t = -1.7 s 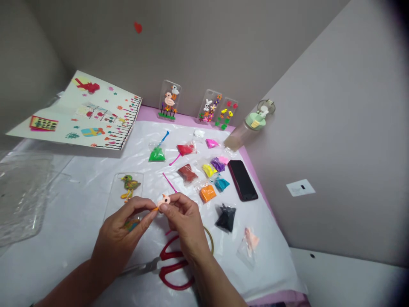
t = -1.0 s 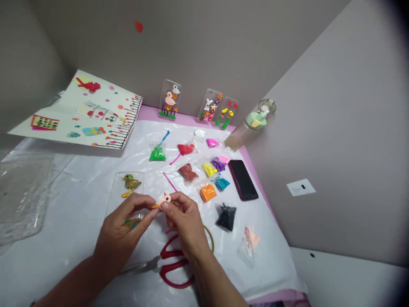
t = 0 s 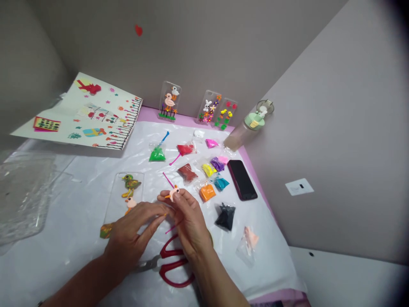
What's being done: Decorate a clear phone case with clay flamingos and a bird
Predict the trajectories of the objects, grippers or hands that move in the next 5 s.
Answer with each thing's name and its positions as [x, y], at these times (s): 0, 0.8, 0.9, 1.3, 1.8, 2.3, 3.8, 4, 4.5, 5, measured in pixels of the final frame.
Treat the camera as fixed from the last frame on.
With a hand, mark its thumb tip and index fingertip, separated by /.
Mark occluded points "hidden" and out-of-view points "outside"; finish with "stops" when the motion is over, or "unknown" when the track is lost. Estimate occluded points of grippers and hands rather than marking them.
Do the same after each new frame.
pink clay flamingo: [173, 194] [174, 193] [174, 194] [173, 194] [174, 194] [169, 195] [164, 198] stops
small orange clay leg: hidden [150, 207] [149, 204] [140, 211] [145, 201] [150, 206] [156, 209] [156, 209] [157, 206] [158, 205]
left hand: [162, 214]/[167, 216] [150, 206]/[150, 204] [150, 204]/[150, 200] [140, 197]/[135, 223] [146, 200]/[142, 199] [152, 207]/[150, 206] [153, 206]/[157, 208] stops
right hand: [172, 192]/[172, 198] [172, 193]/[172, 196] [172, 193]/[172, 196] [171, 193]/[172, 198] [171, 193]/[173, 196] [165, 196]/[167, 199] [160, 200]/[162, 203] stops

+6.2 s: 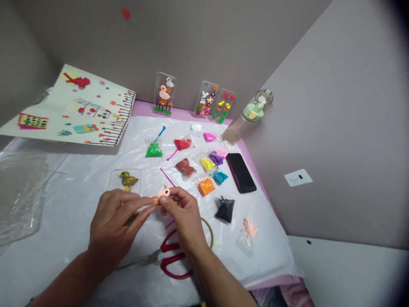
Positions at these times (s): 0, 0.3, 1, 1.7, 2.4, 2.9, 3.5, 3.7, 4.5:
pink clay flamingo: [164, 193] [165, 193] [160, 197] [161, 196] [159, 197] [161, 196] [156, 200] stops
small orange clay leg: [155, 203] [156, 201] [151, 202] [151, 204] [149, 202] [152, 205] [149, 208] stops
left hand: [149, 203]/[151, 204] [150, 198]/[148, 211] [155, 202]/[150, 213] [148, 199]/[147, 216] [153, 202]/[150, 214] [148, 199]/[150, 214] [148, 199]/[145, 211] [149, 199]/[146, 212] [144, 195]/[143, 201]
right hand: [158, 197]/[161, 197] [159, 196]/[164, 196] [153, 201]/[157, 201] [154, 200]/[159, 199] [152, 202]/[156, 201] [154, 200]/[158, 198] [150, 203]/[154, 201] stops

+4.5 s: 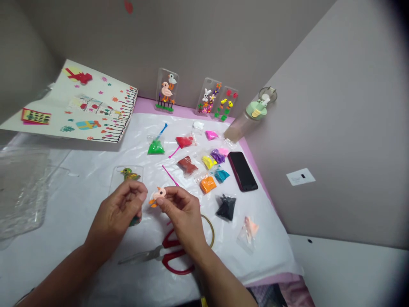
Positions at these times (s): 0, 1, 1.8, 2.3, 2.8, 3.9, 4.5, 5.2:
pink clay flamingo: [158, 195] [105, 194] [122, 200] [122, 200] [118, 201] stops
small orange clay leg: [154, 206] [102, 204] [118, 208] [118, 207] [116, 208] [115, 208] [118, 208] [115, 209]
clear phone case with green clay bird: [127, 179] [127, 179] [127, 179] [127, 179] [127, 179] [127, 179] [127, 179] [119, 198]
left hand: [147, 192]/[145, 198] [99, 188]/[98, 180] [115, 197]/[113, 187] [114, 197]/[115, 191] [110, 197]/[114, 198] [106, 213]/[112, 213] [92, 219]/[115, 210] [93, 220]/[112, 209]
right hand: [153, 198]/[156, 196] [142, 183]/[143, 180] [149, 180]/[148, 182] [148, 181]/[147, 183] [148, 182]/[146, 185] [143, 186]/[141, 191] stops

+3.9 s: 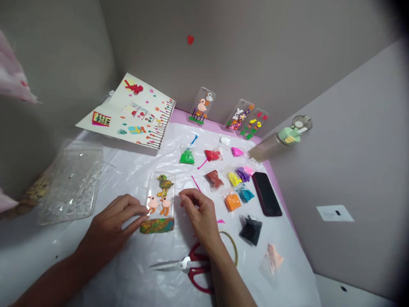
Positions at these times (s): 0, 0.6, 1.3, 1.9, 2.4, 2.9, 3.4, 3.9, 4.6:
left hand: [147, 215]/[149, 215] [131, 217]/[150, 212] [131, 218]/[148, 211] [133, 220]/[141, 214] [132, 221]/[148, 213] [130, 219]/[148, 215] [135, 223]/[150, 218] [123, 208]/[130, 189] [144, 200]/[145, 194]
right hand: [182, 195]/[178, 200] [182, 196]/[178, 200] [182, 196]/[178, 201] [182, 196]/[177, 200] [182, 197]/[177, 200] [181, 197]/[177, 200] [182, 197]/[177, 201] [180, 201]/[172, 200] [176, 201]/[169, 196]

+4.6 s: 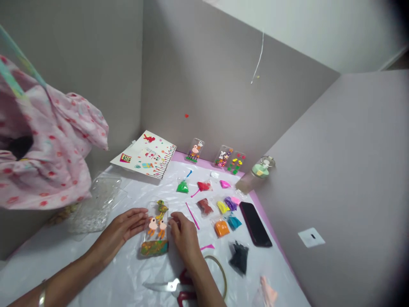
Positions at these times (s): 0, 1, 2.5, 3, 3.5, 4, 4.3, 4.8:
pink clay flamingo: [153, 225] [163, 203] [168, 201] [166, 203] [167, 201] [166, 199] stops
small orange clay leg: [151, 234] [162, 210] [167, 209] [166, 211] [166, 209] [166, 207] stops
clear phone case with green clay bird: [157, 228] [171, 201] [175, 198] [173, 198] [174, 198] [174, 195] stops
pink sculpting tool: [203, 248] [203, 248] [203, 248] [203, 248] [203, 248] [203, 248] [203, 248] [192, 249]
left hand: [149, 213]/[148, 212] [158, 191]/[165, 193] [166, 209]/[168, 202] [169, 212]/[167, 207] [165, 207]/[169, 200] [165, 205]/[166, 197] [164, 205]/[165, 196] [160, 203]/[165, 195]
right hand: [172, 221]/[167, 217] [179, 217]/[177, 212] [181, 216]/[182, 210] [180, 215]/[181, 210] [182, 214]/[182, 209] [205, 204]/[198, 204] [212, 232]/[210, 241] [203, 255]/[195, 253]

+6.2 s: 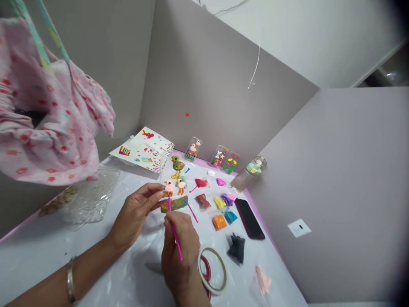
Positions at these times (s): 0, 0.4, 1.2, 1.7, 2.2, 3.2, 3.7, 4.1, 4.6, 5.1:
pink sculpting tool: [174, 229] [171, 224] [172, 225] [170, 242] [176, 227] [175, 225] [184, 226] [184, 223] stops
right hand: [170, 223]/[163, 217] [167, 219]/[160, 213] [168, 218]/[161, 214] [166, 233]/[157, 227] [171, 221]/[163, 218] [169, 219]/[162, 216] [179, 220]/[170, 218] [179, 216]/[171, 214] stops

